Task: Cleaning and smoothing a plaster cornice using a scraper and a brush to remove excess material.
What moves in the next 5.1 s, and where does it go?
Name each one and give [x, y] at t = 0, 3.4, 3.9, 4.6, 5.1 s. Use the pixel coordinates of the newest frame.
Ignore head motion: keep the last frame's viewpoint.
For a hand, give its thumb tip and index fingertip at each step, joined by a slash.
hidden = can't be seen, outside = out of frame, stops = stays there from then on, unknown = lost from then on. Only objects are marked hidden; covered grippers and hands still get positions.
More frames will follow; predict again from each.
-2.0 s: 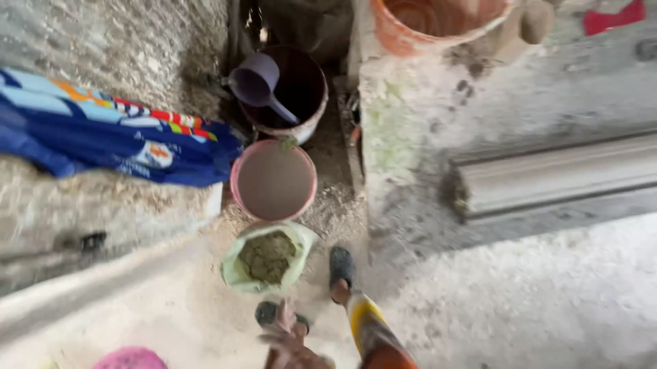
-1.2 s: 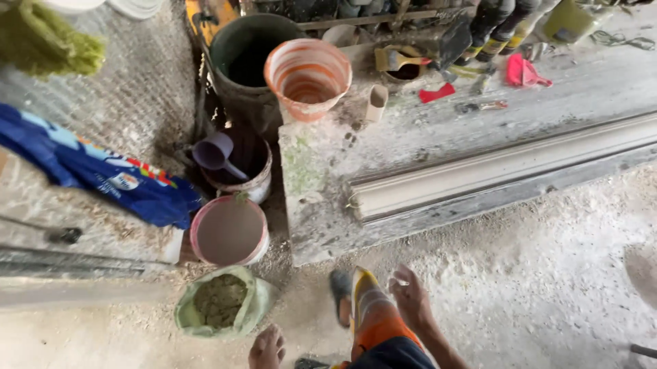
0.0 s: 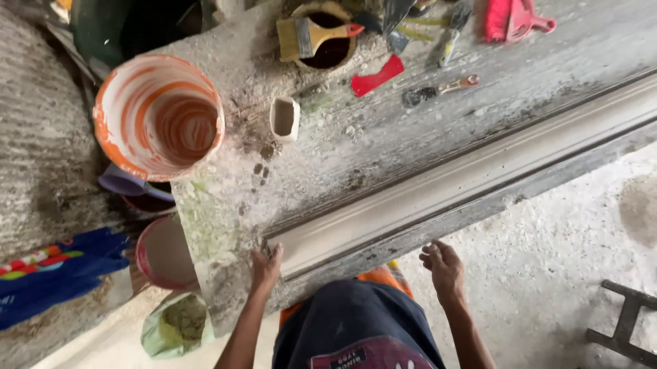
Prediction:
long plaster cornice mould: [483, 172] [598, 95] [556, 90] [551, 84] [519, 86]
right hand: [435, 246]/[433, 240] [561, 128]/[606, 116] [539, 92]/[550, 75] [499, 64]/[504, 53] [424, 60]/[439, 46]

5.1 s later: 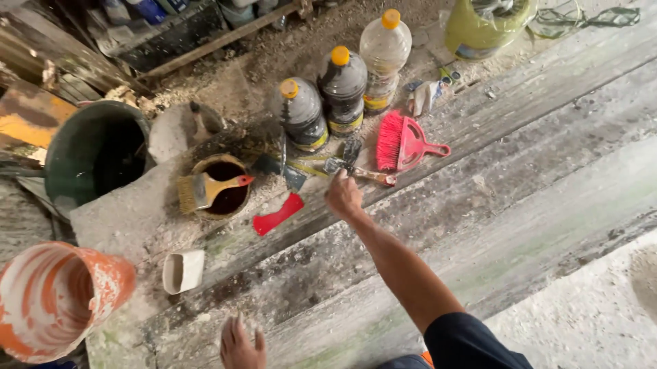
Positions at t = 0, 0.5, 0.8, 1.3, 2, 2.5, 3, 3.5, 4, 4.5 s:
metal scraper with pale handle: [347, 164] [311, 227] [363, 358] [504, 354] [585, 329] [460, 350] outside outside outside outside
pink hand brush: [404, 142] [404, 142] [404, 142] [404, 142] [391, 151] outside outside outside outside outside
left hand: [257, 328]/[239, 313] [271, 355]/[260, 342] [288, 349]/[281, 349] [416, 200]/[409, 187] [391, 177]/[380, 176] outside outside outside outside outside
right hand: [325, 191]/[340, 175] [327, 233]/[313, 235] outside outside [587, 359]/[584, 362] outside outside outside outside outside

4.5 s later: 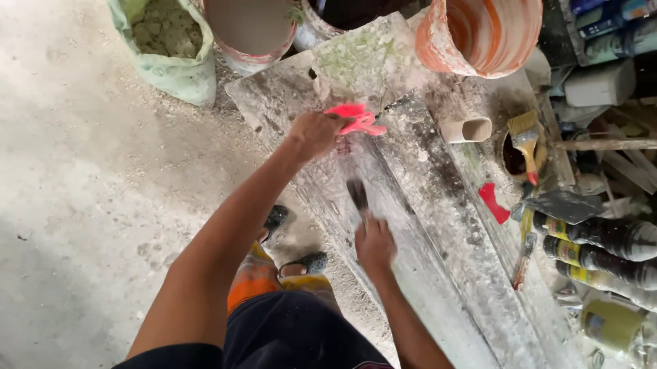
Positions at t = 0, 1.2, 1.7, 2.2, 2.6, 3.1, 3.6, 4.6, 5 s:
metal scraper with pale handle: [360, 202] [339, 157] [336, 191] [354, 245] [343, 220] [352, 234] [402, 303] [378, 275] [385, 302]
pink hand brush: [353, 119] [342, 126] [333, 125] [327, 130] [327, 139] [324, 136] [322, 130] [344, 80] [318, 134]
left hand: [332, 131]/[346, 119] [327, 138]/[333, 124] [315, 141]/[323, 129] [304, 147]/[318, 133] [307, 152]/[320, 138] [309, 161]/[311, 150] [317, 137]/[308, 138] [340, 88]/[335, 94] [311, 152]/[303, 156]
right hand: [361, 218]/[369, 205] [341, 185]/[347, 169] [334, 214]/[341, 197] [354, 267]/[361, 253] [350, 248]/[355, 235] [353, 264]/[361, 248] [396, 324]/[407, 313] [366, 299]/[379, 292] [372, 322]/[383, 317]

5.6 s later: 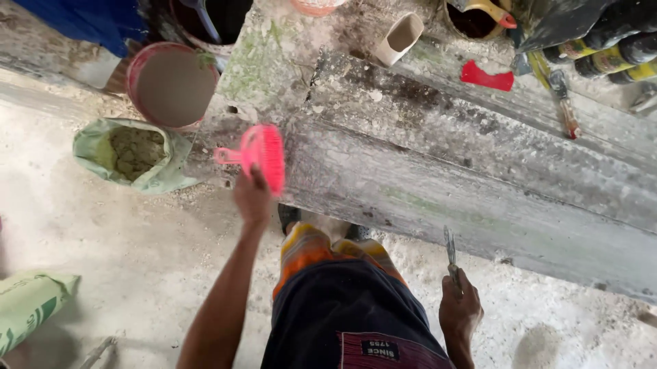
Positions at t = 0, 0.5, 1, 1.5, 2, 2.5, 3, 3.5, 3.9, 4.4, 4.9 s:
metal scraper with pale handle: [452, 256] [445, 237] [428, 234] [462, 284] [511, 343] [525, 364] outside outside outside outside outside
pink hand brush: [261, 157] [248, 157] [272, 169] [249, 151] [424, 186] [570, 237] [582, 275] [492, 206] [656, 261] [568, 232] outside
left hand: [266, 166]/[264, 168] [240, 170]/[234, 172] [259, 183]/[254, 182] [262, 182]/[250, 162] [421, 206]/[424, 201] [549, 253]/[556, 235] [574, 293]/[587, 283] [492, 227]/[499, 215] [648, 276]/outside [561, 256]/[574, 231] outside
right hand: [446, 276]/[456, 266] [442, 261]/[453, 251] [427, 256]/[440, 246] [454, 303]/[465, 297] [502, 352]/[509, 355] outside outside outside outside outside outside

